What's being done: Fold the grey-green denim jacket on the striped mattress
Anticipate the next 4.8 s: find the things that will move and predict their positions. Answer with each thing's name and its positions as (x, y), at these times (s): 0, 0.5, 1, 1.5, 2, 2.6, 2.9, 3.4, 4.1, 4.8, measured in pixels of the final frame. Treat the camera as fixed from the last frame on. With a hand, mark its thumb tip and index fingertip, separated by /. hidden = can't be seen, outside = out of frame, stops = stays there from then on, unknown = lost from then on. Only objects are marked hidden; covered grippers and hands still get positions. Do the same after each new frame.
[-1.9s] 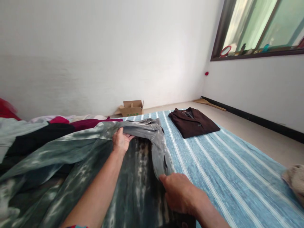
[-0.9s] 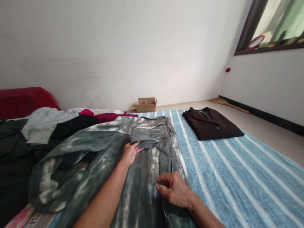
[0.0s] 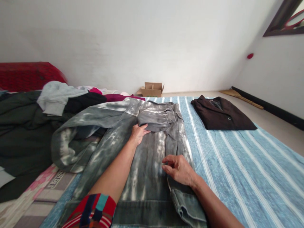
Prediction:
grey-green denim jacket: (134, 145) (136, 146) (138, 147) (138, 148) (138, 151) (139, 153) (139, 152) (138, 151) (136, 152) (132, 148)
left hand: (148, 125)/(147, 123) (149, 126)/(148, 123) (150, 126)/(149, 123) (149, 126)/(148, 123) (148, 126)/(149, 125) (149, 129)/(149, 125) (149, 129)/(150, 126) (148, 129)/(149, 126) (148, 129)/(148, 126) (152, 131)/(152, 135)
right hand: (164, 168)/(162, 166) (165, 169)/(163, 167) (165, 169)/(163, 168) (164, 170)/(163, 169) (163, 171)/(164, 171) (164, 173)/(165, 171) (164, 174)/(165, 172) (163, 173)/(164, 173) (162, 173)/(163, 174) (161, 163)/(163, 167)

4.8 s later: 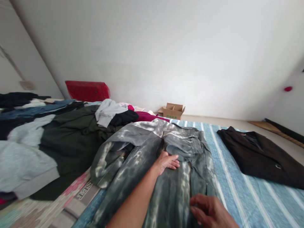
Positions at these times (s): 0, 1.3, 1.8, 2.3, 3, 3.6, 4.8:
grey-green denim jacket: (157, 170) (158, 156) (159, 156) (157, 156) (159, 164) (157, 158) (157, 159)
left hand: (179, 156)/(178, 161) (175, 149)/(176, 153) (175, 152)/(176, 154) (173, 150)/(174, 153) (172, 150)/(168, 140) (170, 151)/(168, 141) (170, 148)/(170, 142)
right hand: (191, 203)/(192, 209) (200, 129)/(202, 128) (200, 131)/(203, 131) unknown

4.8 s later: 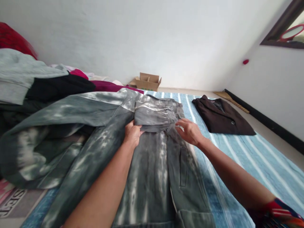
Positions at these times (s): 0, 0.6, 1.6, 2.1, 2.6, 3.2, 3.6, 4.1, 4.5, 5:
grey-green denim jacket: (128, 139) (131, 153) (127, 162) (127, 162) (128, 161) (126, 158) (127, 157) (125, 158) (126, 157) (128, 161)
left hand: (144, 125)/(143, 118) (146, 134)/(144, 131) (171, 207)/(174, 184) (169, 209)/(177, 191) (171, 151)/(170, 148) (168, 138)/(169, 134) (166, 139)/(168, 131) (167, 131)/(166, 125) (168, 132)/(167, 128) (175, 135)/(174, 132)
right hand: (177, 127)/(175, 127) (176, 171)/(177, 171) (177, 208)/(172, 196) (176, 207)/(169, 196) (175, 207)/(170, 200) (165, 216)/(166, 197) (160, 221)/(163, 198) (157, 227)/(162, 198) (157, 227)/(161, 196) (157, 227)/(161, 195)

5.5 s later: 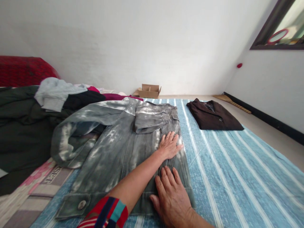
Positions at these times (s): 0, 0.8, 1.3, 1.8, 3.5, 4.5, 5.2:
grey-green denim jacket: (129, 148) (129, 148) (129, 148) (129, 148) (129, 148) (133, 127) (138, 124)
left hand: (183, 145)/(177, 135) (191, 158)/(186, 145) (200, 203)/(197, 170) (190, 215)/(188, 178) (170, 151)/(172, 144) (164, 108)/(163, 110) (176, 111)/(174, 112)
right hand: (150, 198)/(155, 178) (148, 208)/(152, 181) (193, 171)/(188, 162) (172, 157)/(171, 150) (162, 131)/(164, 125) unknown

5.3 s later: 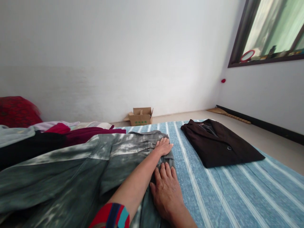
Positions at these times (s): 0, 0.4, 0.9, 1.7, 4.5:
grey-green denim jacket: (105, 190) (105, 190) (105, 190) (105, 190) outside
left hand: (173, 144)/(170, 142) (174, 144)/(171, 140) (175, 144)/(171, 140) (175, 144)/(172, 140) (141, 182)/(146, 181)

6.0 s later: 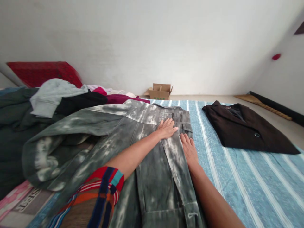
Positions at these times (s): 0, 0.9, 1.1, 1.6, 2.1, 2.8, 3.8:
grey-green denim jacket: (129, 152) (129, 158) (130, 158) (130, 158) (131, 158) (128, 159) (125, 155)
left hand: (177, 128)/(175, 123) (179, 147)/(174, 137) (181, 151)/(175, 138) (180, 152)/(173, 136) (179, 154)/(173, 139) (175, 151)/(169, 140) (170, 144)/(166, 145)
right hand: (179, 145)/(177, 138) (181, 141)/(177, 136) (182, 139)/(181, 133) (183, 142)/(177, 136) (181, 142)/(177, 138) (179, 141)/(177, 136) (180, 136)/(175, 129)

